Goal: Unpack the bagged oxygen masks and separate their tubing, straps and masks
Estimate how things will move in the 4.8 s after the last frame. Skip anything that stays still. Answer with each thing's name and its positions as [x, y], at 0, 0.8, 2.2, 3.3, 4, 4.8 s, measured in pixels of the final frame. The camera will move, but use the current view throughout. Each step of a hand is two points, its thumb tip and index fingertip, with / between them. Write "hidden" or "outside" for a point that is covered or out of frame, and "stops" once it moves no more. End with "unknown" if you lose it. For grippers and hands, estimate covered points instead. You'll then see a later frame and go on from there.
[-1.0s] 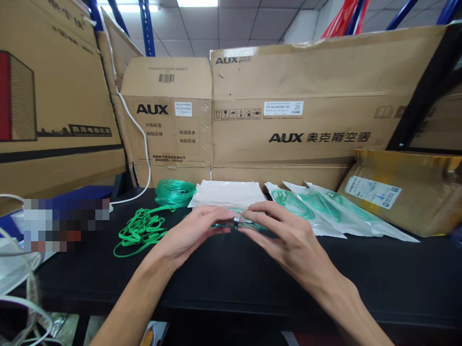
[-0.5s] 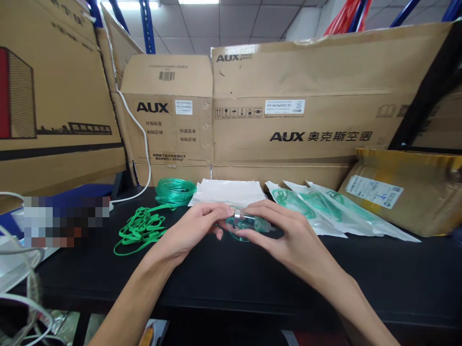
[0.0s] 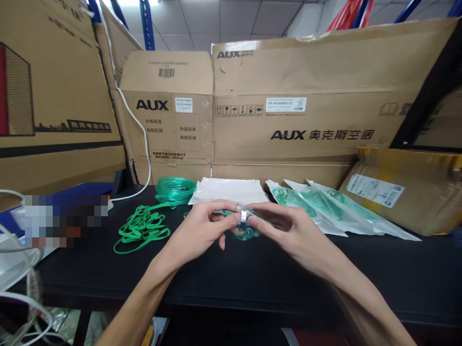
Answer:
clear green oxygen mask: [247, 224] [250, 215] [254, 229] [254, 222] [261, 207] [263, 210]
left hand: [245, 215]/[248, 217] [249, 212]/[250, 215] [250, 234]/[255, 210] [246, 229]/[252, 207] [200, 264]/[199, 258] [197, 244]/[204, 227]
right hand: [247, 218]/[238, 209] [252, 206]/[247, 197] [249, 215]/[243, 213] [254, 226]/[248, 214] [261, 209]/[264, 202] [261, 213]/[262, 206]

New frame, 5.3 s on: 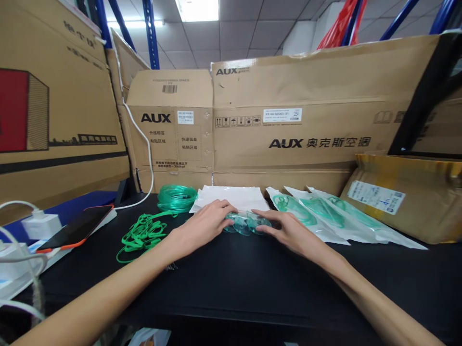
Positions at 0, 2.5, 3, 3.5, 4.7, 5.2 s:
white and clear packaging bag: [357, 217] [357, 217] [357, 217] [357, 217] [313, 172] [258, 176]
left hand: [235, 222]/[238, 215] [157, 245]/[162, 229] [199, 255]/[208, 248] [256, 294]/[268, 296] [276, 172]/[280, 190] [234, 161]/[241, 167]

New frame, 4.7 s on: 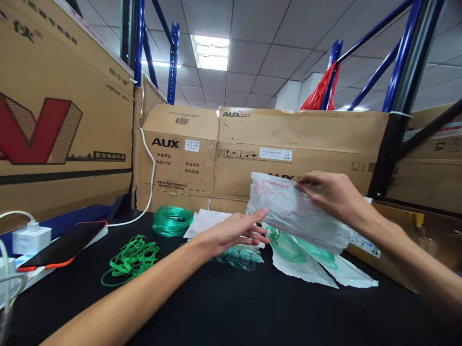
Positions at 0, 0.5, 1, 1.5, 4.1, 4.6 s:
white and clear packaging bag: [300, 211] [254, 210] [250, 199] [257, 206] [228, 229] [229, 227]
coiled green oxygen tubing: hidden [250, 206] [251, 199] [259, 209] [243, 315] [243, 316]
clear green oxygen mask: hidden [243, 202] [244, 192] [254, 197] [222, 289] [222, 289]
green elastic strap: hidden hidden [247, 192] [260, 206] [231, 299] [231, 299]
left hand: [269, 209]/[272, 224] [233, 192]/[238, 198] [222, 183]/[228, 184] [233, 181]/[239, 185] [244, 239]/[244, 234] [216, 230]/[215, 225]
right hand: [298, 183]/[296, 187] [249, 219]/[240, 218] [286, 220]/[283, 228] [273, 220]/[269, 222] [267, 290]/[265, 272] [258, 287]/[249, 290]

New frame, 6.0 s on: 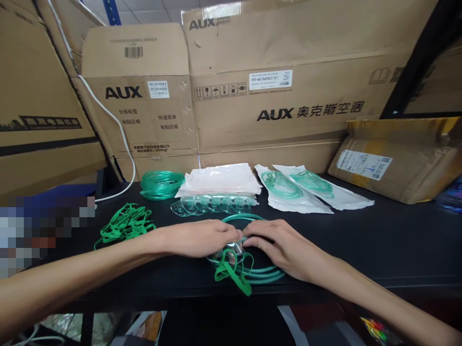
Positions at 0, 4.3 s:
coiled green oxygen tubing: [249, 254] [157, 180]
clear green oxygen mask: [231, 252] [189, 222]
left hand: [241, 233]/[239, 253] [167, 166]/[166, 164]
right hand: [247, 238]/[241, 246] [291, 237]/[287, 236]

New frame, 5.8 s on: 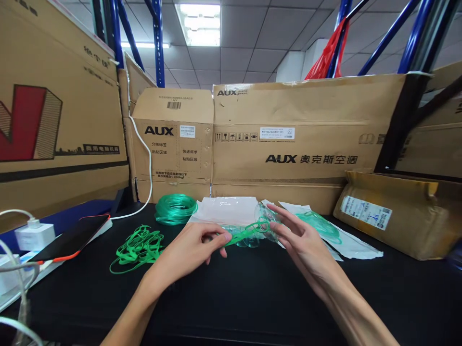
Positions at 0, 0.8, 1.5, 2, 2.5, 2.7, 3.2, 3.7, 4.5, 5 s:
clear green oxygen mask: [266, 224] [248, 238] [258, 239] [272, 231] [258, 241] [282, 215] [280, 219] [280, 217] [248, 243] [247, 234]
green elastic strap: [244, 234] [244, 250] [248, 272] [248, 267] [245, 274] [247, 275] [248, 286] [202, 232] hidden hidden
left hand: [232, 234]/[232, 244] [249, 248]/[245, 252] [252, 244]/[250, 240] [249, 252]/[243, 261] [253, 250]/[247, 258] [252, 255]/[247, 263] [251, 300]/[248, 281] [208, 232]/[209, 233] [244, 236]/[238, 257] [240, 231]/[248, 235]
right hand: [268, 219]/[265, 204] [245, 235]/[243, 224] [258, 234]/[254, 223] [268, 225]/[265, 217] [253, 235]/[249, 225] [279, 213]/[278, 208] [277, 218]/[278, 208] [280, 217]/[278, 208] [238, 251]/[235, 235] [245, 236]/[240, 224]

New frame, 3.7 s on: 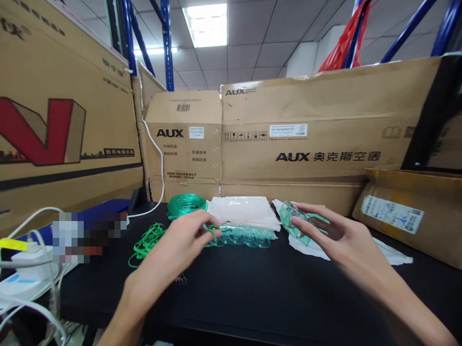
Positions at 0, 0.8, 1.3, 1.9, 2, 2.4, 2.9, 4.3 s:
clear green oxygen mask: [292, 218] [260, 244] [258, 235] [257, 238] [256, 239] [257, 243] [262, 234] [261, 242]
left hand: [219, 231]/[220, 233] [255, 236]/[249, 257] [251, 232]/[259, 235] [249, 236]/[257, 236] [249, 236]/[256, 231] [252, 239]/[261, 237] [257, 236]/[261, 237] [257, 240]/[259, 237]
right hand: [292, 218]/[290, 208] [249, 251]/[246, 235] [256, 236]/[251, 224] [258, 240]/[252, 225] [256, 239]/[250, 224] [255, 239]/[251, 229] [261, 230]/[260, 219] [259, 235]/[251, 220]

